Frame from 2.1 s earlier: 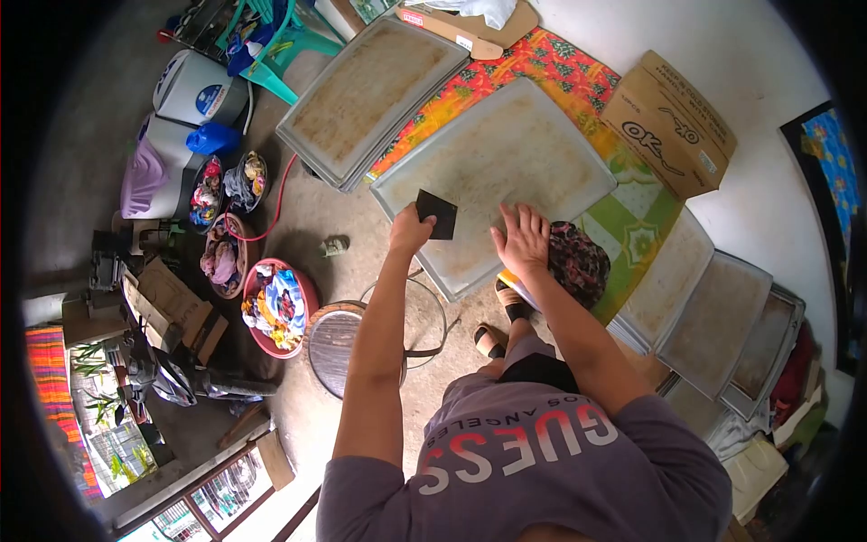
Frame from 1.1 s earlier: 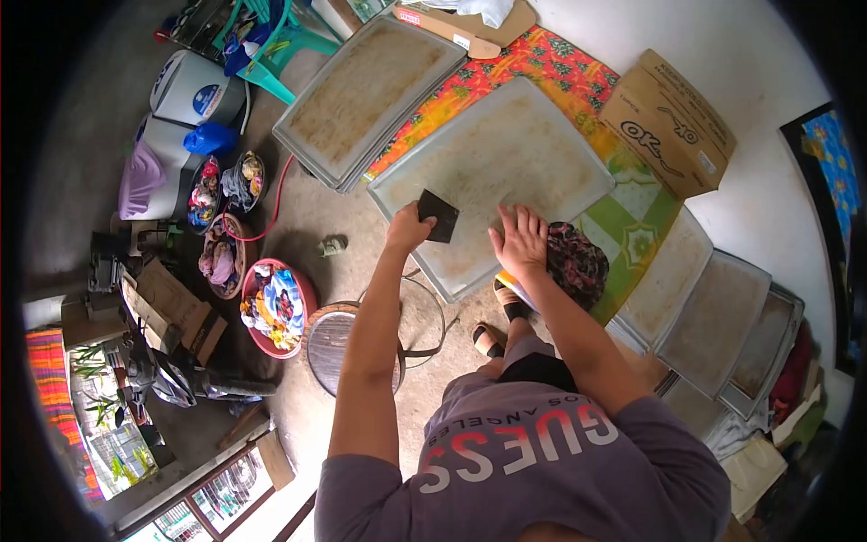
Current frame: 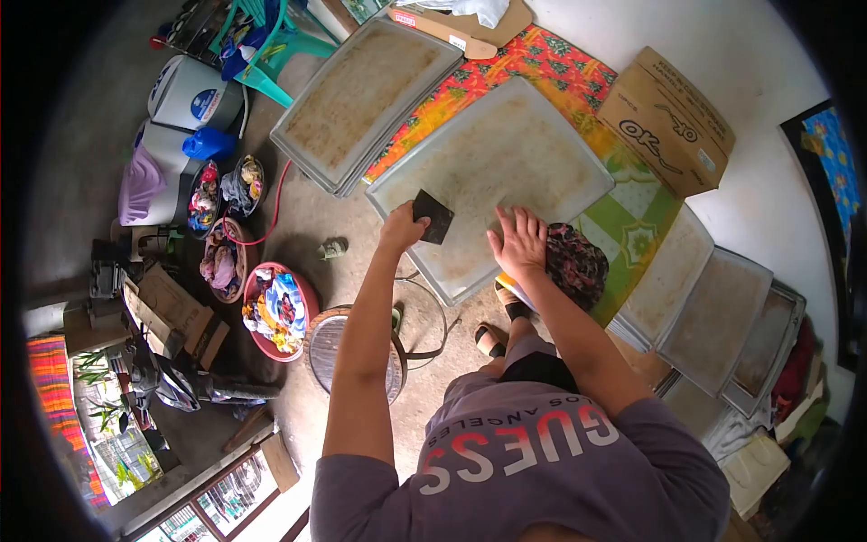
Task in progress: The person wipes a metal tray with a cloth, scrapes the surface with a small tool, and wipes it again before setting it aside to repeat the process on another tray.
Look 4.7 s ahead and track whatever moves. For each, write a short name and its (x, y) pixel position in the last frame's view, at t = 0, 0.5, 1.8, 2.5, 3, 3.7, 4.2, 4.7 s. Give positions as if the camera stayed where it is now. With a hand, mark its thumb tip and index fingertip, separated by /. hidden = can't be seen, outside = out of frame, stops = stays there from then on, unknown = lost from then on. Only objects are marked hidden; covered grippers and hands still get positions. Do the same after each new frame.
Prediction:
black square scraper: (433, 217) (439, 224) (443, 185) (443, 183) (439, 195) (425, 200) stops
left hand: (428, 223)/(419, 212) (429, 222)/(421, 213) (439, 194)/(428, 184) (436, 191)/(429, 179) (431, 190)/(424, 177) (417, 203)/(410, 189) (419, 199)/(411, 189) (418, 195)/(411, 182)

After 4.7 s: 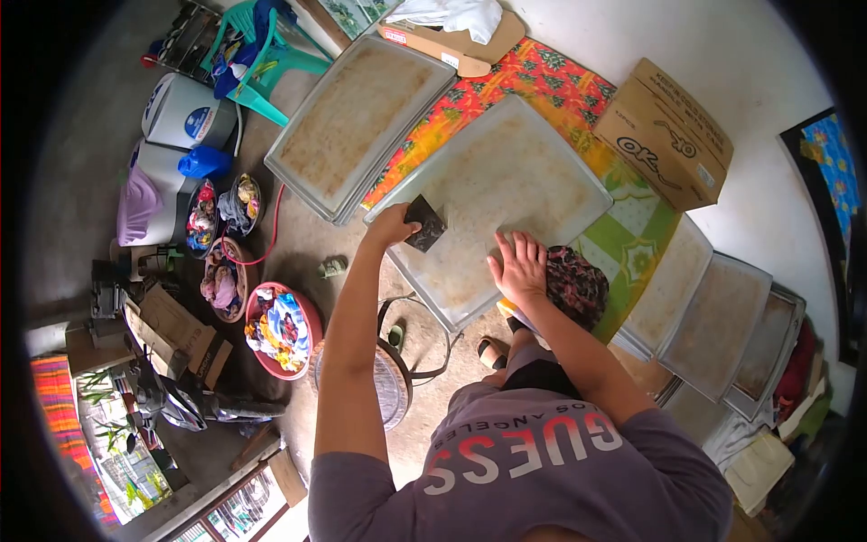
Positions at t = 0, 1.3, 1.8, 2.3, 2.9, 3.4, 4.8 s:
black square scraper: (424, 224) (438, 179) (483, 187) (494, 188) (465, 149) (498, 131) (566, 172)
left hand: (416, 222)/(409, 209) (432, 178)/(419, 167) (474, 192)/(469, 177) (491, 197)/(487, 180) (466, 151)/(451, 140) (490, 126)/(478, 114) (564, 177)/(557, 164)

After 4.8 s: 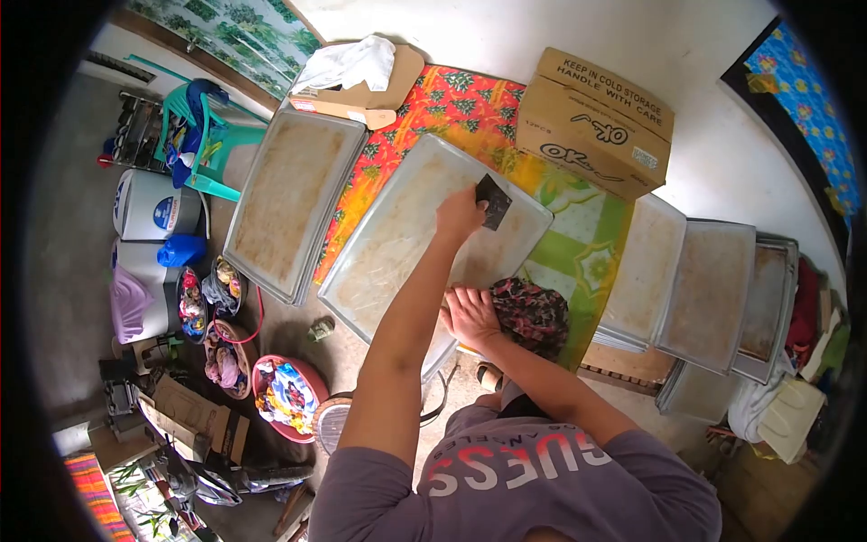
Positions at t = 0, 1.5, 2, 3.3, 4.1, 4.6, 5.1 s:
black square scraper: (492, 202) (509, 242) (512, 217) (393, 334) (440, 306) (365, 316) (559, 228)
left hand: (490, 208)/(481, 196) (494, 237)/(486, 221) (503, 216)/(494, 205) (395, 339)/(381, 331) (427, 317)/(412, 310) (367, 324)/(357, 324) (415, 361)/(401, 344)
right hand: (443, 310)/(449, 290) (443, 312)/(449, 295) (447, 316)/(453, 299) (474, 307)/(484, 276) unknown

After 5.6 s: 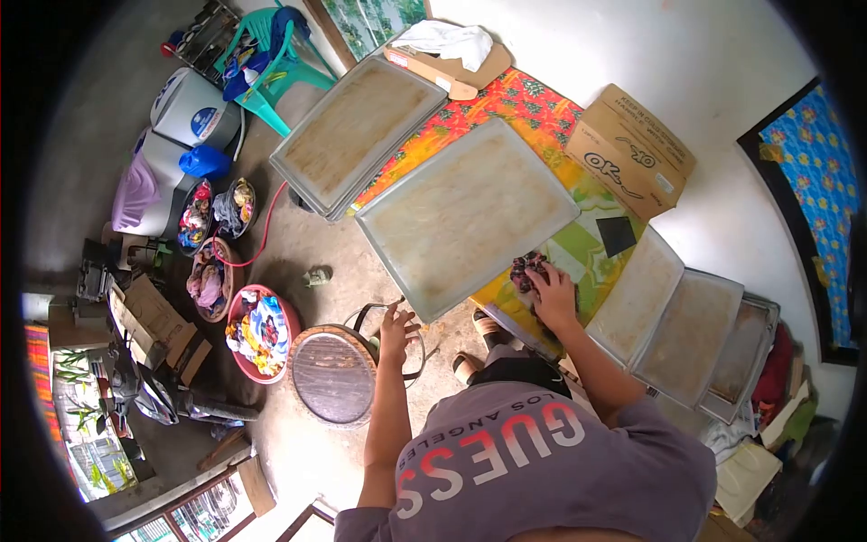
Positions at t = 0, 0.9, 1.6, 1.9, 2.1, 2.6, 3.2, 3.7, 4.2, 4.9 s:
dark floral cloth: (531, 276) (508, 236) (402, 182) (381, 280) (468, 232) (456, 249) (563, 231) (479, 234) (435, 148) (469, 195)
metal baking tray: (467, 215) (467, 218) (468, 215) (463, 215) (462, 218) (460, 222) (462, 215) (435, 168) (446, 163) (434, 165)
left hand: (404, 310)/(395, 304) (414, 305)/(396, 288) (402, 288)/(396, 284) (367, 290)/(396, 289) (396, 295)/(406, 291) (396, 304)/(396, 296) (431, 310)/(447, 284) (373, 207)/(365, 191) (389, 190)/(372, 203) (374, 186)/(364, 200)
right hand: (534, 286)/(535, 263) (509, 239)/(517, 219) (401, 192)/(402, 169) (391, 280)/(376, 266) (474, 233)/(464, 216) (470, 261)/(461, 244) (588, 210)/(596, 199) (492, 234)/(493, 209) (445, 119)/(464, 86) (483, 177)/(488, 171)

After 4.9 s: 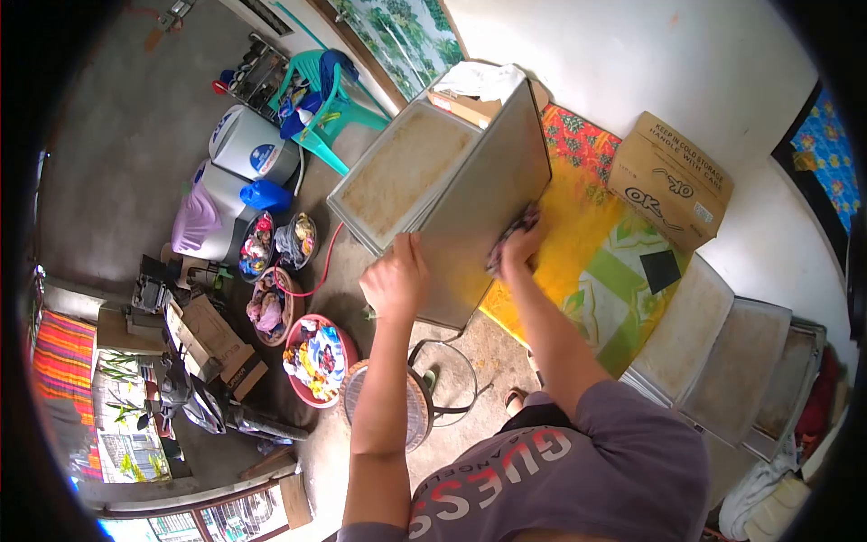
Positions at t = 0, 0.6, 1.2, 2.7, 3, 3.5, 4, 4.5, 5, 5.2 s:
dark floral cloth: (513, 237) (504, 305) (454, 263) (535, 216) (532, 234) (448, 388) (516, 186) (487, 144) (437, 267) (436, 273)
metal baking tray: (477, 210) (460, 218) (463, 203) (468, 203) (468, 209) (463, 215) (453, 218) (452, 224) (459, 214) (461, 217)
left hand: (414, 237)/(406, 250) (383, 221)/(377, 224) (382, 214)/(373, 227) (391, 215)/(380, 224) (389, 214)/(378, 228) (387, 215)/(376, 229) (360, 206)/(371, 222) (376, 215)/(374, 230) (366, 206)/(367, 230) (374, 212)/(372, 225)
right hand: (526, 220)/(531, 213) (513, 278)/(511, 265) (425, 281)/(426, 263) (549, 189)/(558, 178) (550, 202)/(551, 203) (447, 347)/(445, 349) (528, 146)/(544, 138) (481, 124)/(491, 107) (378, 267)/(373, 246) (373, 282)/(367, 265)

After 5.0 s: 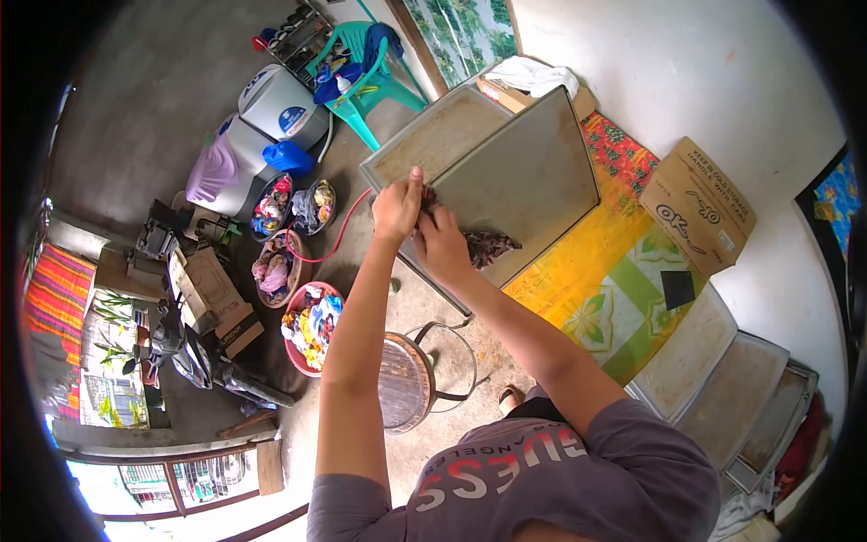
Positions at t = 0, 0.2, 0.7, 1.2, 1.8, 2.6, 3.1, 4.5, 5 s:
dark floral cloth: (480, 244) (477, 250) (490, 314) (493, 330) (513, 223) (547, 183) (555, 181) (537, 188) (543, 129)
metal baking tray: (509, 196) (509, 199) (507, 211) (508, 215) (524, 217) (518, 204) (515, 205) (516, 205) (509, 208)
left hand: (420, 171)/(413, 196) (426, 179)/(418, 193) (436, 184)/(430, 191) (438, 193)/(430, 200) (438, 189)/(431, 214) (443, 194)/(431, 214) (436, 192)/(427, 212) (431, 196)/(424, 215) (425, 196)/(419, 217)
right hand: (419, 234)/(419, 212) (411, 249)/(408, 230) (477, 322)/(466, 309) (489, 335)/(479, 324) (514, 176)/(508, 148) (535, 141)/(525, 127) (509, 151)/(501, 139) (492, 177)/(483, 167) (541, 137)/(533, 119)

